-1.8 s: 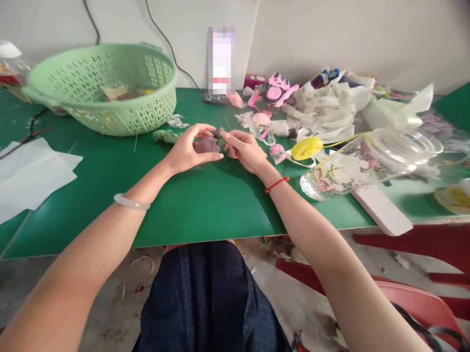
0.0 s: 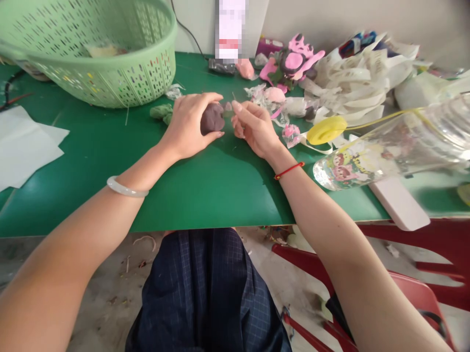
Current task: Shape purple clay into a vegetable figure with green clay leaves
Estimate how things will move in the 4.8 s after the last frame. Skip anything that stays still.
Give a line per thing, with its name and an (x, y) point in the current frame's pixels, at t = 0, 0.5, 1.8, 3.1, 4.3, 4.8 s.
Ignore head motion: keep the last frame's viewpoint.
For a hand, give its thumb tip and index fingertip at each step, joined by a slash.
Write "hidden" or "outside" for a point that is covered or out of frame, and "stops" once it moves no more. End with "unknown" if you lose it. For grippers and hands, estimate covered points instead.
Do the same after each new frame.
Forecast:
left hand: (225, 140)/(223, 102) (226, 142)/(222, 101) (225, 135)/(227, 99) stops
right hand: (229, 99)/(238, 119) (235, 91)/(233, 115) (226, 113)/(229, 122) (224, 108)/(226, 123) (228, 105)/(229, 115) (231, 101)/(231, 119)

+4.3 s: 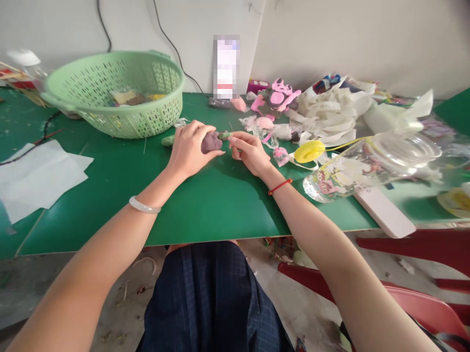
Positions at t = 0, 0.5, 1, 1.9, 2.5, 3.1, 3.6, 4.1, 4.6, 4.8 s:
small green clay stem: (224, 136) (224, 137) (225, 140) (226, 141) (228, 143) (225, 141) (225, 139) (226, 143) (223, 131) (217, 121)
left hand: (223, 154)/(216, 132) (224, 156)/(218, 134) (222, 155)/(217, 134) (220, 157)/(218, 137) (222, 158)/(220, 139) (222, 157)/(219, 138) (220, 156)/(218, 137) (222, 158)/(220, 139) (221, 146)/(217, 129) (216, 136)/(216, 126)
right hand: (226, 136)/(227, 142) (228, 133)/(229, 145) (230, 134)/(231, 144) (221, 149)/(219, 137) (223, 146)/(223, 143) (226, 143)/(226, 141) (231, 130)/(232, 144) (228, 133)/(233, 144) (236, 119)/(227, 140) (234, 125)/(226, 141)

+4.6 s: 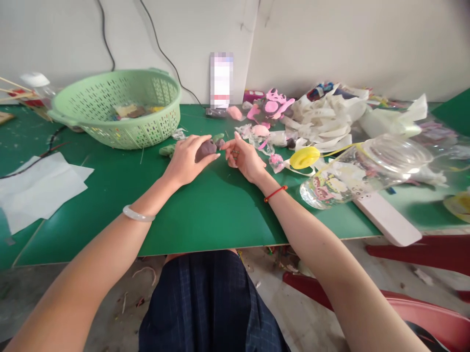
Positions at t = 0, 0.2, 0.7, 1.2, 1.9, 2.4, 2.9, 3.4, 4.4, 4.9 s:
purple clay vegetable body: (206, 150) (202, 146) (205, 153) (209, 156) stops
small green clay stem: (219, 140) (212, 131) (216, 137) (211, 141) (218, 144) (220, 149) (220, 145) (219, 146) (222, 142) (222, 142)
left hand: (218, 155)/(213, 138) (211, 145)/(213, 135) (212, 148)/(216, 143) (221, 158)/(221, 148) (216, 162)/(212, 144) (216, 164)/(214, 147) (218, 165)/(213, 144) (222, 168)/(216, 149) (223, 163)/(217, 140) (227, 164)/(219, 142)
right hand: (230, 128)/(223, 149) (228, 134)/(222, 149) (218, 143)/(219, 163) (216, 146)/(223, 163) (224, 141)/(222, 150) (223, 143)/(225, 154) (225, 139)/(226, 152) (222, 139)/(226, 149) (225, 136)/(224, 150) (227, 137)/(224, 140)

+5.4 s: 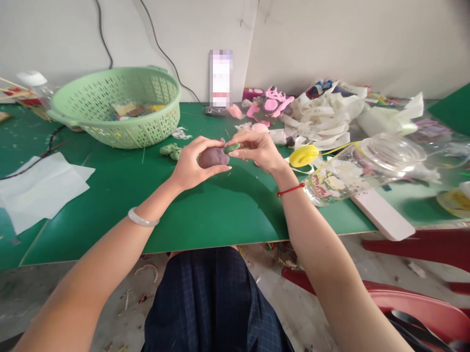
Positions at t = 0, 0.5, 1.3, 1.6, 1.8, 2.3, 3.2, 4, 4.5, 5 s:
small green clay stem: (231, 148) (231, 147) (232, 145) (231, 146) (228, 149) (226, 149) (225, 147) (222, 143) (221, 142) (225, 147)
left hand: (232, 170)/(225, 146) (232, 171)/(225, 146) (230, 169)/(223, 142) (229, 167)/(222, 140) (226, 165)/(222, 140) (226, 163)/(220, 138) (225, 163)/(221, 139) (222, 162)/(217, 143) (223, 158)/(218, 144) (230, 166)/(222, 148)
right hand: (229, 155)/(226, 147) (229, 155)/(227, 147) (229, 151)/(230, 145) (228, 152)/(228, 144) (229, 144)/(229, 147) (225, 145)/(227, 150) (228, 139)/(231, 151) (227, 132)/(228, 154) (226, 137)/(224, 143) (220, 153)/(222, 149)

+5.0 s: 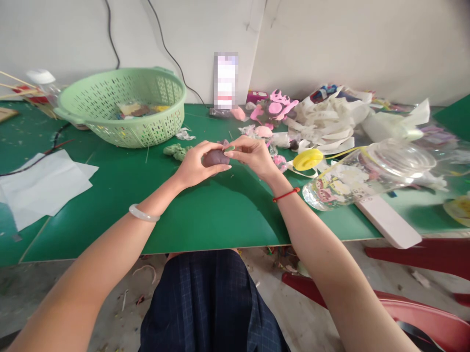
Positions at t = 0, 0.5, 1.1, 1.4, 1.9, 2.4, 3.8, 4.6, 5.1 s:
purple clay vegetable body: (215, 157) (215, 158) (213, 155) (212, 153) (210, 151) (222, 157) (228, 150) (233, 154) (232, 153)
small green clay stem: (228, 149) (228, 150) (226, 148) (226, 146) (225, 145) (224, 138) (213, 144) (214, 153) (216, 154)
left hand: (233, 167)/(226, 150) (234, 168)/(227, 150) (231, 164)/(224, 145) (230, 164)/(223, 144) (227, 161)/(218, 135) (224, 145)/(225, 150) (216, 134)/(209, 148) (216, 134)/(211, 151) (225, 152)/(214, 158)
right hand: (224, 154)/(225, 150) (229, 150)/(230, 147) (228, 143)/(231, 148) (230, 136)/(231, 150) (232, 135)/(229, 149) (226, 141)/(231, 155) (231, 138)/(239, 153) (234, 138)/(235, 150) unknown

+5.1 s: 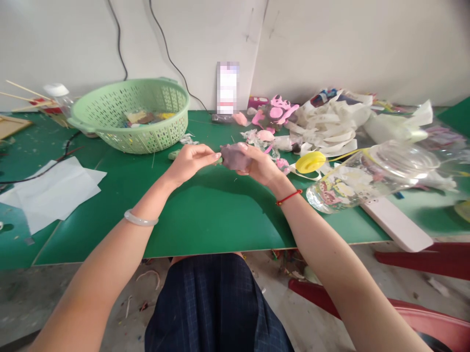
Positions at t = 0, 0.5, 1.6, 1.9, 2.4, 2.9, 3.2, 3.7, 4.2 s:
small green clay stem: (220, 158) (220, 157) hidden hidden (221, 149) (219, 150) stops

